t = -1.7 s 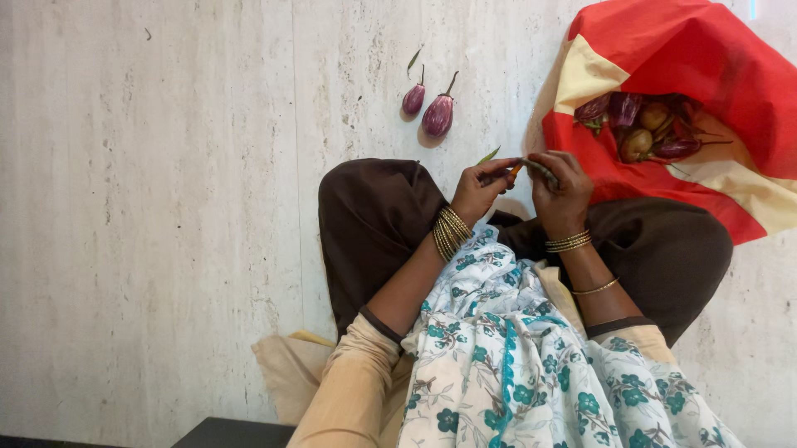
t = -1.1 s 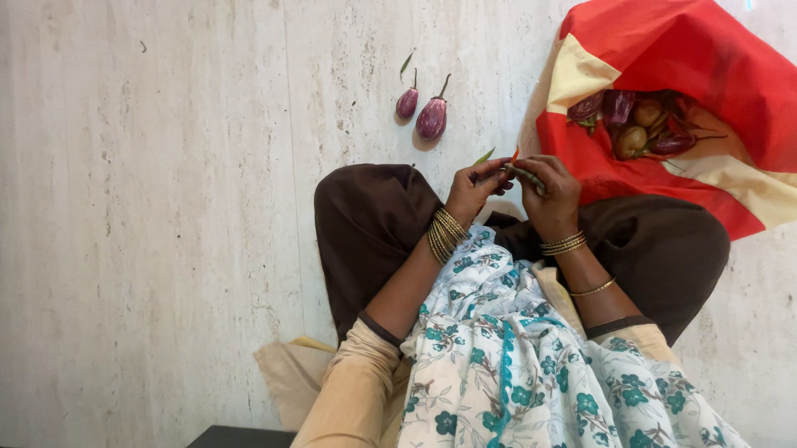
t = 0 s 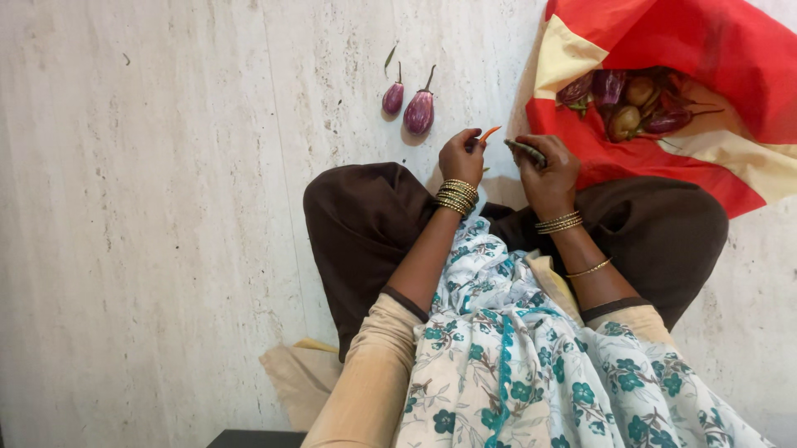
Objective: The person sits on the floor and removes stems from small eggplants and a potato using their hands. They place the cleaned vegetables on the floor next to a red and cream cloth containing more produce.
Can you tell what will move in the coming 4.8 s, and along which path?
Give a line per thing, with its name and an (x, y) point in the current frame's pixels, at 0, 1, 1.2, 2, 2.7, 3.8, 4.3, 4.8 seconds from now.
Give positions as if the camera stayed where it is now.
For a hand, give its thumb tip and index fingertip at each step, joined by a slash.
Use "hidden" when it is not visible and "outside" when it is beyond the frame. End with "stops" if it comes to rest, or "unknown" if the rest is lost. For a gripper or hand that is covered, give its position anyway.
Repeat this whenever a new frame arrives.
orange-red chili: (488, 134) (485, 153) (485, 153) (485, 153) hidden hidden hidden hidden
brown potato: (624, 122) hidden hidden (557, 118) (471, 148) (473, 145) (471, 144) (479, 146)
small dark green checked rag: (528, 152) (637, 117) (639, 122) (592, 137) (495, 162) (503, 160) (496, 170) (506, 152)
left hand: (479, 142)/(479, 132) (606, 116)/(606, 108) (609, 113)/(608, 110) (566, 116)/(556, 97) (467, 149)/(479, 137) (470, 147)/(479, 139) (461, 143)/(476, 134) (479, 151)/(492, 136)
right hand: (520, 150)/(521, 141) (634, 116)/(641, 108) (628, 121)/(633, 110) (591, 130)/(598, 122) (498, 163)/(487, 144) (501, 156)/(491, 140) (493, 161)/(483, 145) (501, 146)/(497, 131)

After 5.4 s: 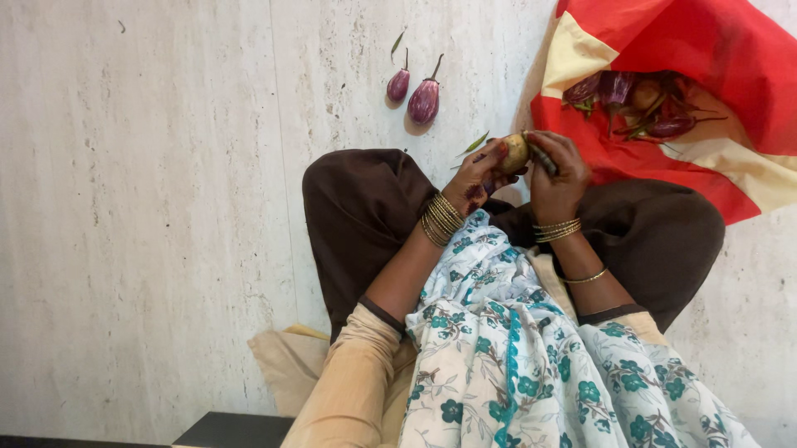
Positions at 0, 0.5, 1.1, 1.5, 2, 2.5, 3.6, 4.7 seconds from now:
brown potato: (513, 152) (514, 154) (508, 154) (498, 151) (493, 152) (506, 159) stops
small dark green checked rag: (543, 158) (544, 155) (540, 160) (528, 170) (521, 172) (532, 162) stops
left hand: (500, 148)/(517, 143) (499, 143)/(516, 143) (498, 147)/(512, 141) (490, 143)/(503, 133) (474, 138)/(495, 140) (508, 158)/(513, 149) (493, 141)/(511, 143) (500, 153)/(501, 139)
right hand: (537, 152)/(532, 134) (539, 152)/(534, 132) (534, 154)/(527, 137) (527, 165)/(517, 146) (516, 167)/(508, 151) (530, 160)/(525, 138) stops

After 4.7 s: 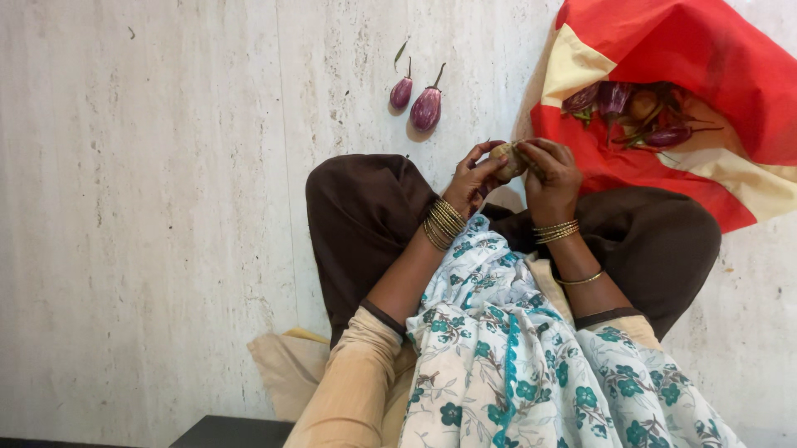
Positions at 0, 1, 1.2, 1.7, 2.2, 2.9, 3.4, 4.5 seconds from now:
brown potato: (507, 161) (497, 146) (505, 158) (502, 160) (500, 152) (508, 157) (500, 149) (501, 154)
small dark green checked rag: (533, 165) (521, 177) (532, 167) (526, 174) (515, 171) (536, 162) (529, 171) (529, 165)
left hand: (501, 159)/(502, 145) (484, 144)/(495, 139) (498, 157)/(507, 151) (492, 153)/(505, 151) (483, 146)/(502, 147) (496, 152)/(509, 149) (487, 147)/(497, 143) (499, 157)/(508, 141)
right hand: (529, 163)/(521, 144) (516, 169)/(508, 154) (527, 161)/(521, 144) (520, 165)/(514, 149) (518, 165)/(510, 150) (531, 159)/(524, 140) (520, 163)/(515, 148) (526, 160)/(520, 143)

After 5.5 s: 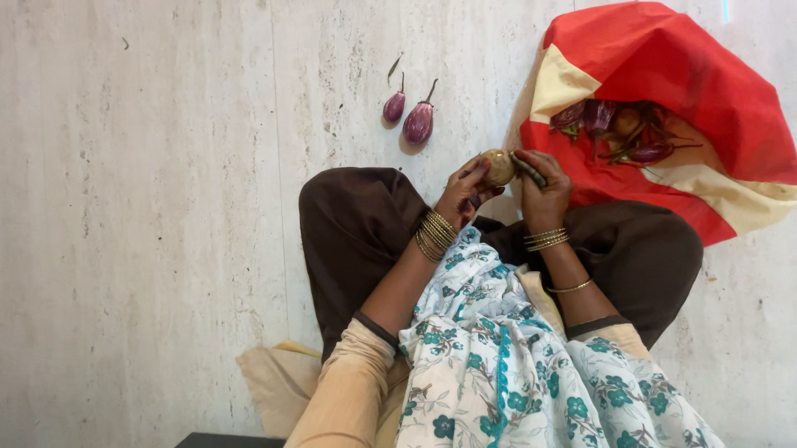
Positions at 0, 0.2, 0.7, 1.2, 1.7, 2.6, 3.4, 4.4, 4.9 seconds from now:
brown potato: (497, 167) (486, 157) (493, 165) (495, 167) (497, 166) (498, 53) (523, 50) stops
small dark green checked rag: (530, 172) (505, 189) (524, 179) (523, 175) (529, 171) (526, 62) (583, 92) (610, 101) (614, 111)
left hand: (485, 162)/(496, 157) (473, 156)/(481, 153) (478, 161)/(482, 155) (480, 163)/(493, 158) (482, 163)/(495, 156) (502, 52)/(486, 46) (576, 72)/(568, 69) (763, 326)/outside unknown
right hand: (521, 165)/(519, 151) (502, 185)/(494, 170) (516, 174)/(514, 158) (515, 170)/(512, 155) (520, 168)/(518, 152) (524, 65)/(522, 42) (578, 99)/(576, 82) (613, 99)/(610, 88) (615, 109)/(612, 98)

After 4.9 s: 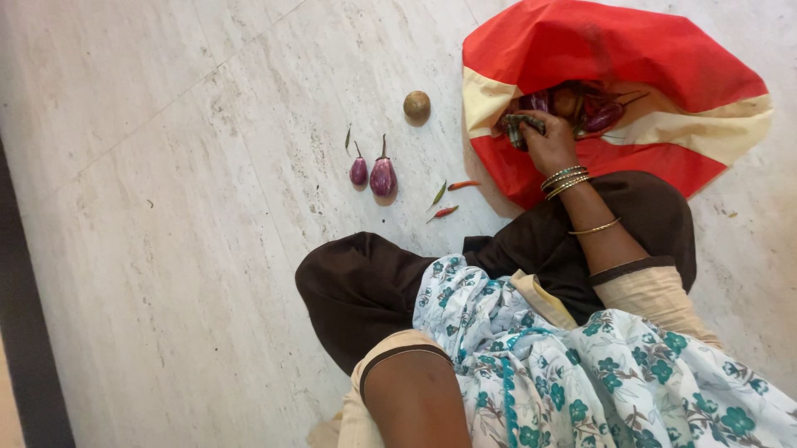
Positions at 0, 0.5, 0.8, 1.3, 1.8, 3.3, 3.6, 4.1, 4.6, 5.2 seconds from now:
large striped purple eggplant: (536, 102) (536, 102) (536, 102) (536, 102) hidden (429, 173) (414, 185) (411, 190) (405, 194) (405, 182)
small dark green checked rag: (522, 127) (535, 125) (527, 128) (563, 107) (549, 110) (462, 171) (445, 168) (428, 189) (427, 201) (413, 211)
right hand: (522, 125)/(515, 115) (531, 123)/(525, 115) (529, 123)/(525, 114) (564, 110)/(560, 101) (548, 115)/(543, 108) (452, 173)/(443, 160) (437, 172)/(428, 161) (420, 188)/(410, 175) (422, 196)/(407, 183) (410, 208)/(397, 191)

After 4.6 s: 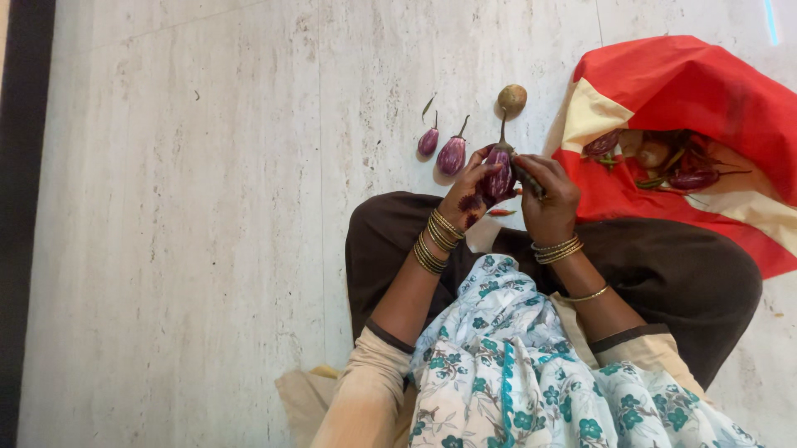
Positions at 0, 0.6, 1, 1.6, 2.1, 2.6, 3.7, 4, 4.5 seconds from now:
large striped purple eggplant: (497, 173) (494, 164) (491, 157) (490, 154) (501, 161) (492, 173) (514, 165) (507, 152) (504, 152)
small dark green checked rag: (530, 182) (511, 187) (514, 191) (518, 200) (517, 184) (518, 192) (542, 176) (529, 192) (517, 197)
left hand: (490, 166)/(502, 148) (485, 156)/(497, 146) (488, 161)/(496, 148) (476, 148)/(495, 145) (490, 155)/(507, 146) (483, 151)/(502, 150) (505, 171)/(513, 149) (499, 162)/(506, 143) (491, 161)/(501, 147)
right hand: (525, 176)/(520, 157) (508, 184)/(506, 162) (520, 195)/(511, 172) (520, 206)/(519, 190) (526, 186)/(511, 160) (518, 190)/(505, 164) (537, 171)/(531, 151) (529, 183)/(517, 163) (523, 191)/(509, 171)

